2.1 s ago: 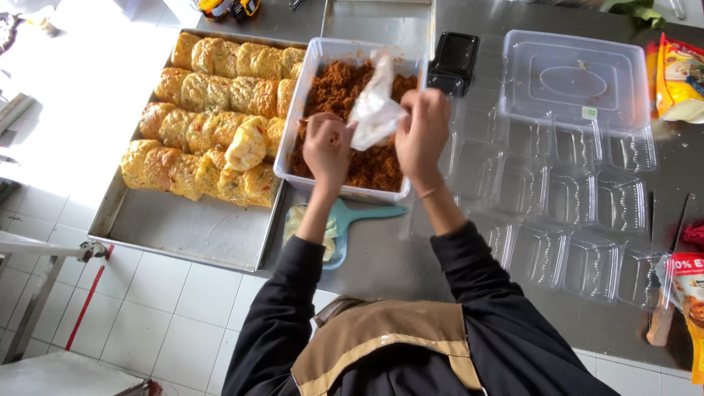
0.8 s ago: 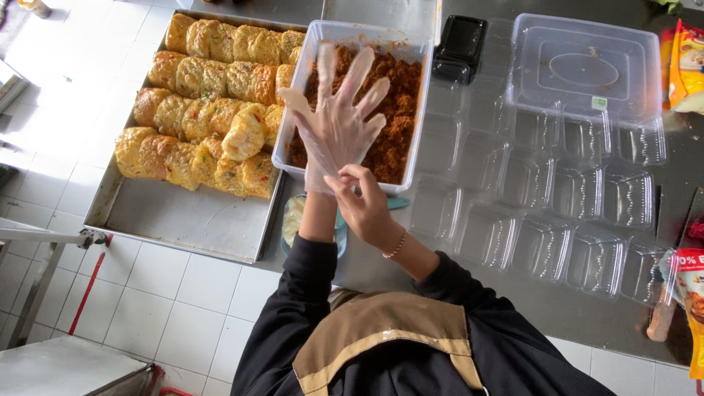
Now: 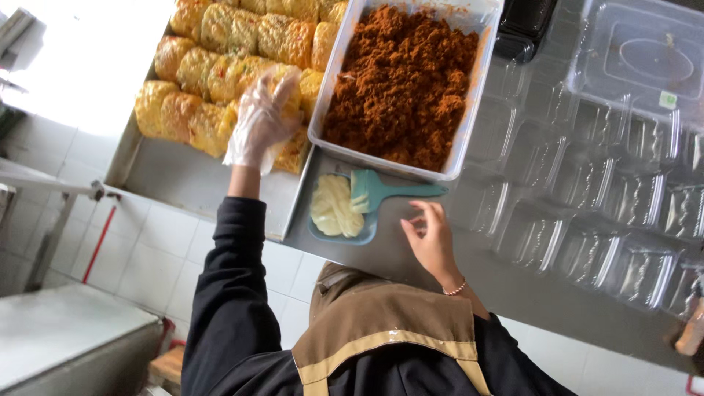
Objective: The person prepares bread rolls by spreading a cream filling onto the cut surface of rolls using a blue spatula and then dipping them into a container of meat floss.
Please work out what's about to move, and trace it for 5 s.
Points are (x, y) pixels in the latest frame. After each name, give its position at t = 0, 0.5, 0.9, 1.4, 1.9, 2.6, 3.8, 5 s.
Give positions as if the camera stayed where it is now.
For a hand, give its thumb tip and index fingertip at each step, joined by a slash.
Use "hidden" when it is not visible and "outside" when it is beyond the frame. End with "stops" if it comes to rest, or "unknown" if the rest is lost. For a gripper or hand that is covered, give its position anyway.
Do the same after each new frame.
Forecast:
turquoise spatula brush: (391, 190) (413, 192) (392, 190) (424, 154) (403, 140) (432, 127) (413, 151) (424, 169)
golden bread roll: (282, 101) (245, 94) (263, 113) (305, 135) (331, 142) (323, 160) (317, 164) (308, 141)
left hand: (305, 116)/(296, 70) (224, 99)/(217, 57) (241, 97)/(230, 87) (271, 108)/(314, 93) (313, 134)/(329, 114) (301, 148)/(331, 124) (293, 144)/(324, 121) (285, 141)/(293, 106)
right hand: (402, 226)/(408, 206) (427, 191)/(429, 194) (403, 187)/(398, 191) (460, 142)/(454, 151) (412, 133)/(408, 139) (453, 121)/(443, 124) (435, 145)/(425, 147) (451, 162)/(438, 167)

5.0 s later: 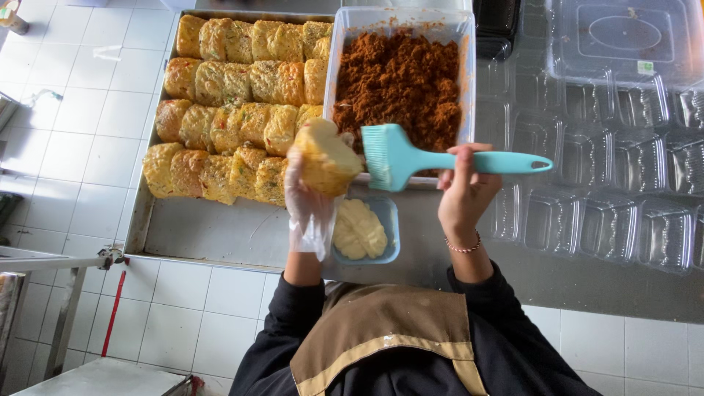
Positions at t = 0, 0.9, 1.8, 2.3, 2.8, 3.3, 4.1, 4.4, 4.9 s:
turquoise spatula brush: (440, 161) (415, 174) (448, 174) (380, 207) (401, 201) (430, 159) (414, 197) (406, 193) (384, 211)
golden bread roll: (324, 157) (326, 152) (336, 154) (279, 167) (293, 169) (337, 178) (326, 169) (333, 184) (267, 180)
left hand: (307, 159)/(304, 128) (278, 168)/(314, 129) (378, 186)/(299, 129) (259, 197)/(274, 152) (270, 197)/(287, 157) (326, 204)/(329, 160) (323, 196)/(325, 158) (334, 211)/(332, 149) (234, 205)/(268, 157)
right hand: (462, 151)/(450, 158) (411, 169)/(410, 168) (463, 159)/(452, 170) (375, 199)/(377, 203) (401, 191)/(400, 198) (454, 144)/(443, 152) (441, 187)/(430, 191) (418, 186)/(415, 190) (383, 201)/(383, 207)

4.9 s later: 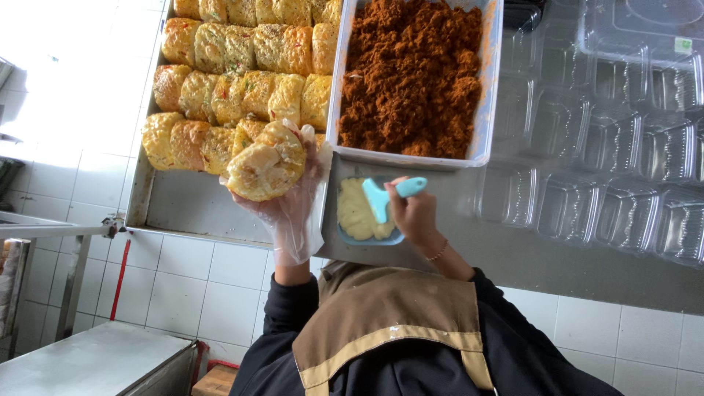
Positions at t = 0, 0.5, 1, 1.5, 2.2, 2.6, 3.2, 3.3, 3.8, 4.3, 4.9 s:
turquoise spatula brush: (391, 195) (424, 161) (435, 144) (428, 169) (465, 152) (592, 185) (563, 172) (546, 168) (485, 174) (427, 183) (421, 179)
golden bread roll: (267, 163) (322, 157) (334, 154) (325, 151) (340, 154) outside (368, 15) stops
golden bread roll: hidden hidden hidden hidden hidden (291, 159) (291, 159) (291, 159) (305, 156) (297, 184) (277, 196)
left hand: (232, 190)/(268, 137) (291, 176)/(322, 137) (308, 177)/(327, 140) (309, 166)/(328, 137) (337, 181)/(337, 127) (392, 9)/outside (359, 60)/outside (325, 104)/(297, 38) (313, 172)/(314, 120) (316, 191)/(310, 149) (262, 202)/(256, 211)
right hand: (389, 185)/(389, 190) (440, 149)/(430, 150) (457, 139)/(447, 141) (441, 163)/(434, 162) (499, 149)/(482, 148) (645, 198)/(611, 194) (610, 175)/(583, 182) (591, 168)/(564, 174) (517, 161)/(503, 170) (433, 172)/(429, 181) (426, 166)/(423, 175)

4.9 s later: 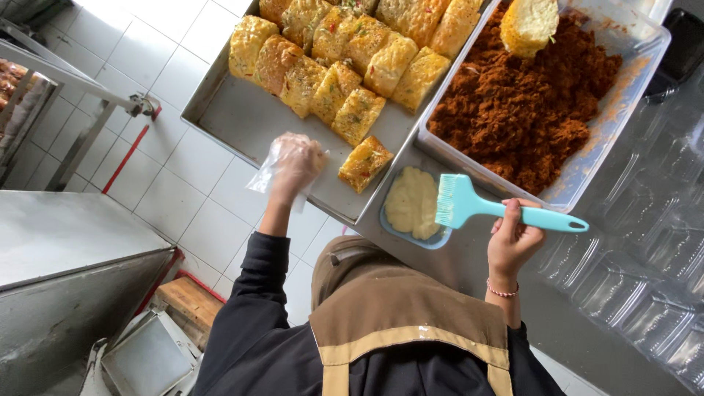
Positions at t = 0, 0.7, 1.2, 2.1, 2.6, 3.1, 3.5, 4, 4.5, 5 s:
turquoise spatula brush: (500, 209) (507, 205) (513, 204) (515, 207) (507, 200) (508, 226) (491, 255) (468, 248) (497, 249) (502, 248)
golden bread roll: (364, 164) (364, 164) (364, 164) (364, 164) (364, 164) (364, 164) (371, 168) (363, 158) (358, 148) (421, 182)
left hand: (322, 154)/(311, 160) (357, 143)/(339, 146) (328, 137)/(332, 142) (261, 143)/(256, 152) (159, 258)/(101, 272) (284, 201)/(246, 152) (367, 185)/(402, 147) (370, 161)/(397, 144) (335, 150)/(370, 124) (415, 216)/(416, 150)
right hand: (514, 199)/(503, 206) (521, 194)/(512, 201) (530, 192)/(520, 199) (533, 195)/(521, 203) (521, 188)/(513, 196) (524, 215)/(514, 221) (510, 253)/(501, 255) (481, 241)/(477, 243) (529, 256)/(514, 257) (539, 260)/(523, 256)

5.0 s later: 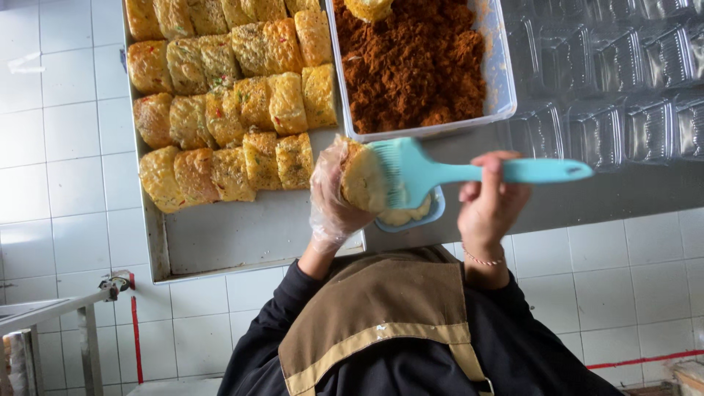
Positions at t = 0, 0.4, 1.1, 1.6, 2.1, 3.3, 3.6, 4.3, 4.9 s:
turquoise spatula brush: (464, 173) (451, 174) (450, 152) (443, 156) (469, 147) (483, 179) (475, 168) (442, 180) (447, 179)
golden bread roll: (363, 177) (352, 165) (355, 165) (348, 163) (313, 162) (336, 162) (356, 165) (346, 158) (332, 157)
left hand: (386, 201)/(342, 154) (391, 185)/(352, 137) (375, 182)/(349, 147) (372, 179)/(356, 145) (364, 175)/(293, 148) (315, 180)/(321, 145) (336, 179)/(350, 146) (337, 176)/(337, 147) (316, 176)/(319, 145)
right hand: (496, 160)/(484, 166) (488, 172)/(476, 174) (485, 151)/(470, 154) (480, 151)/(466, 154) (491, 143)/(478, 149) (496, 170)/(488, 175) (495, 165)/(487, 166) (463, 178)/(455, 179) (461, 176)/(454, 180)

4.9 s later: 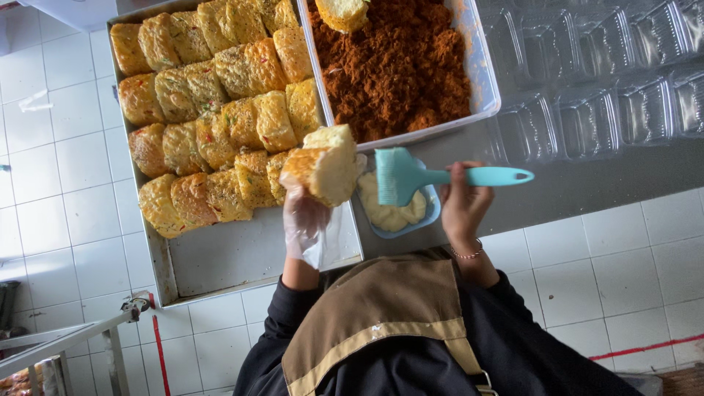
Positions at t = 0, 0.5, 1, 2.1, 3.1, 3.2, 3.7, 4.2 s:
turquoise spatula brush: (442, 176) (461, 177) (437, 179) (433, 195) (559, 153) (549, 152) (512, 155) (505, 176)
golden bread roll: (323, 166) (333, 168) (339, 166) (343, 163) (371, 63) stops
left hand: (308, 187)/(310, 154) (302, 187)/(318, 155) (331, 184)/(338, 162) (333, 177)/(340, 160) (355, 93)/(274, 39) (290, 119)/(202, 90) (202, 250)/(138, 239) (218, 226)/(187, 180)
right hand: (457, 172)/(450, 176) (491, 171)/(481, 175) (467, 173)/(456, 177) (453, 191)/(447, 189) (603, 147)/(578, 162) (591, 143)/(569, 156) (547, 144)/(530, 159) (537, 172)/(526, 174)

